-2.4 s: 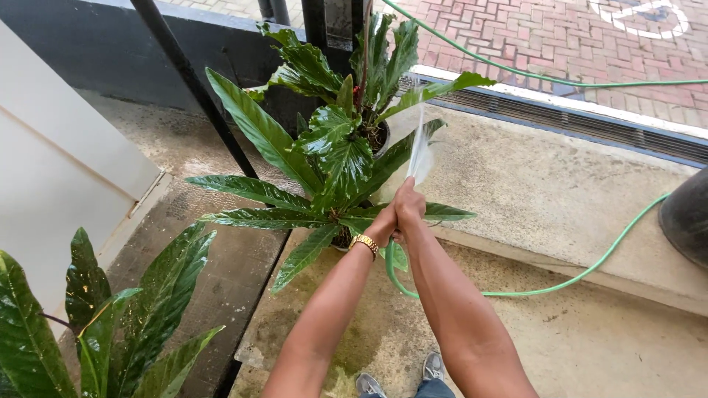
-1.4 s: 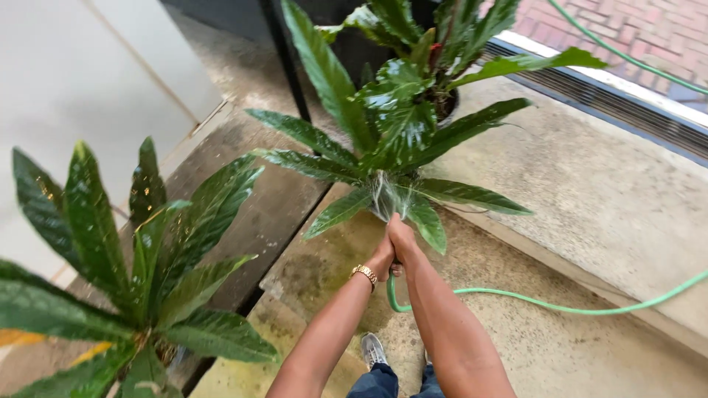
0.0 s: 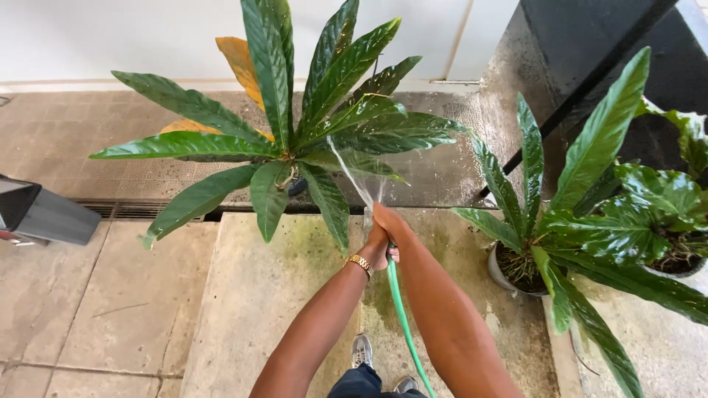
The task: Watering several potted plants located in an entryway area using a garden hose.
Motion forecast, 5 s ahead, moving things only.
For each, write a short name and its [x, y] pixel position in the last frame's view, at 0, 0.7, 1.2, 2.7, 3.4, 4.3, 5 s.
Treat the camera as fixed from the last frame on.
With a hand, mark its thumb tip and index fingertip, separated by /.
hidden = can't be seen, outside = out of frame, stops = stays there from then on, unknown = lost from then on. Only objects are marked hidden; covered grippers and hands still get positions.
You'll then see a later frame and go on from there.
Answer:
green garden hose: [403, 318] [387, 296] [385, 293] [399, 287] [393, 296] [397, 311] [420, 281]
left hand: [376, 209]/[392, 237] [340, 192]/[359, 216] [331, 180]/[351, 205] [353, 184]/[382, 207] [366, 183]/[378, 214] [387, 197]/[393, 228] [401, 222]/[421, 241]
right hand: [370, 207]/[368, 225] [345, 184]/[348, 201] [335, 169]/[338, 185] [355, 175]/[361, 188] [367, 173]/[364, 189] [392, 188]/[384, 204] [390, 218]/[393, 232]

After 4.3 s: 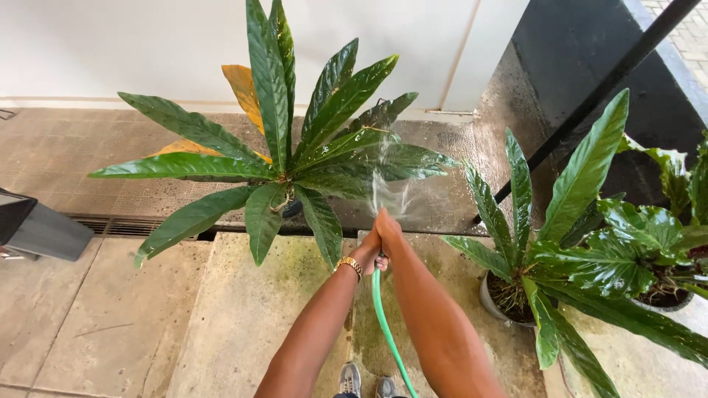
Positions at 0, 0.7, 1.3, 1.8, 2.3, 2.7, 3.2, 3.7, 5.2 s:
green garden hose: [386, 328] [410, 300] [401, 371] [401, 396] [373, 384] [354, 377] [360, 371] [366, 365] [354, 352]
left hand: [378, 216]/[383, 245] [391, 240]/[410, 258] [362, 284]/[382, 305] [368, 326]/[386, 352] [326, 310]/[352, 326] [293, 289]/[314, 314] [307, 279]/[325, 304] [318, 272]/[334, 299] [269, 266]/[297, 280]
right hand: [384, 208]/[376, 223] [382, 238]/[385, 252] [358, 280]/[360, 293] [368, 314]/[368, 333] [328, 294]/[338, 302] [296, 271]/[303, 284] [311, 265]/[316, 271] [320, 262]/[323, 275] [268, 251]/[280, 272]

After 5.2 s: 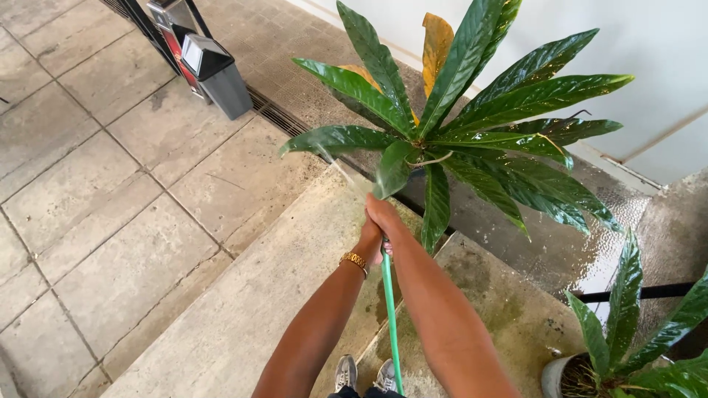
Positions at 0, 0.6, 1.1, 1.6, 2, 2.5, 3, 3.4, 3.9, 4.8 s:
green garden hose: [392, 321] [400, 316] [412, 317] [417, 315] [414, 313] [409, 313] [402, 314] [400, 315] [399, 316] [402, 324]
left hand: [366, 205]/[382, 230] [366, 203]/[392, 225] [398, 200]/[412, 228] [406, 193]/[418, 224] [404, 189]/[420, 217] [398, 194]/[405, 225] [388, 195]/[401, 226] [383, 197]/[398, 226] [387, 200]/[399, 228] [418, 217]/[416, 239]
right hand: [368, 193]/[366, 216] [365, 194]/[365, 208] [400, 191]/[402, 206] [409, 184]/[401, 206] [408, 179]/[411, 196] [404, 184]/[403, 201] [394, 187]/[388, 201] [390, 186]/[391, 204] [395, 189]/[391, 205] [419, 199]/[420, 218]

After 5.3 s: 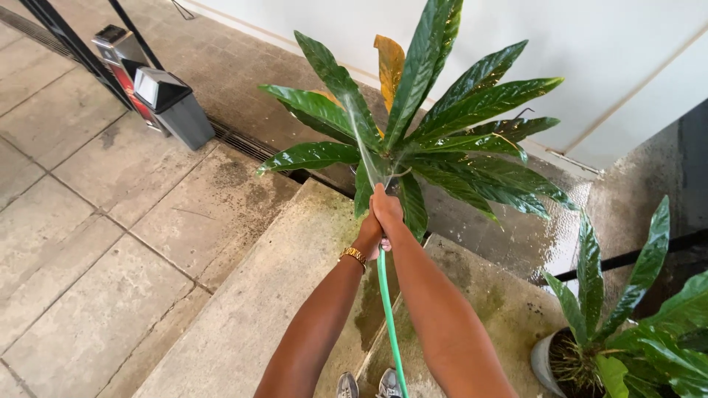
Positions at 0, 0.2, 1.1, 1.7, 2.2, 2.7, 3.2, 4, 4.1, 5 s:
green garden hose: [391, 318] [388, 313] [396, 327] [419, 323] [425, 321] [426, 337] [433, 347] [392, 336] [394, 337] [401, 345]
left hand: [372, 196]/[387, 223] [368, 190]/[381, 219] [391, 211]/[398, 243] [426, 188]/[434, 221] [437, 179]/[441, 214] [456, 211]/[447, 244] [455, 221]/[449, 252] [399, 223]/[400, 253] [402, 224]/[403, 253] [420, 230]/[414, 261]
right hand: [378, 185]/[376, 201] [373, 179]/[371, 194] [396, 204]/[390, 216] [432, 179]/[428, 197] [446, 170]/[433, 184] [462, 204]/[449, 217] [461, 211]/[451, 226] [400, 214]/[390, 226] [403, 214]/[393, 229] [424, 224]/[419, 238]

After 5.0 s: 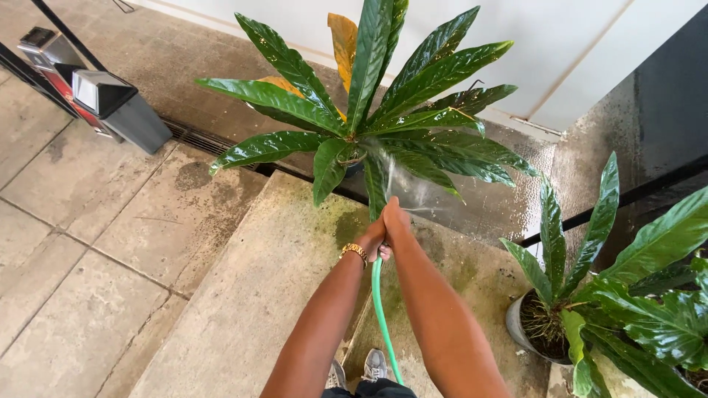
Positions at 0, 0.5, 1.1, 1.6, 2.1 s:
green garden hose: [381, 318] [377, 320] [343, 302] [324, 292] [330, 262]
left hand: [387, 204]/[384, 235] [369, 209]/[376, 240] [328, 201]/[337, 227] [324, 189]/[329, 213] [320, 181]/[325, 202]
right hand: [394, 198]/[391, 213] [376, 201]/[374, 214] [347, 196]/[350, 208] [343, 190]/[341, 204] [333, 185]/[328, 195]

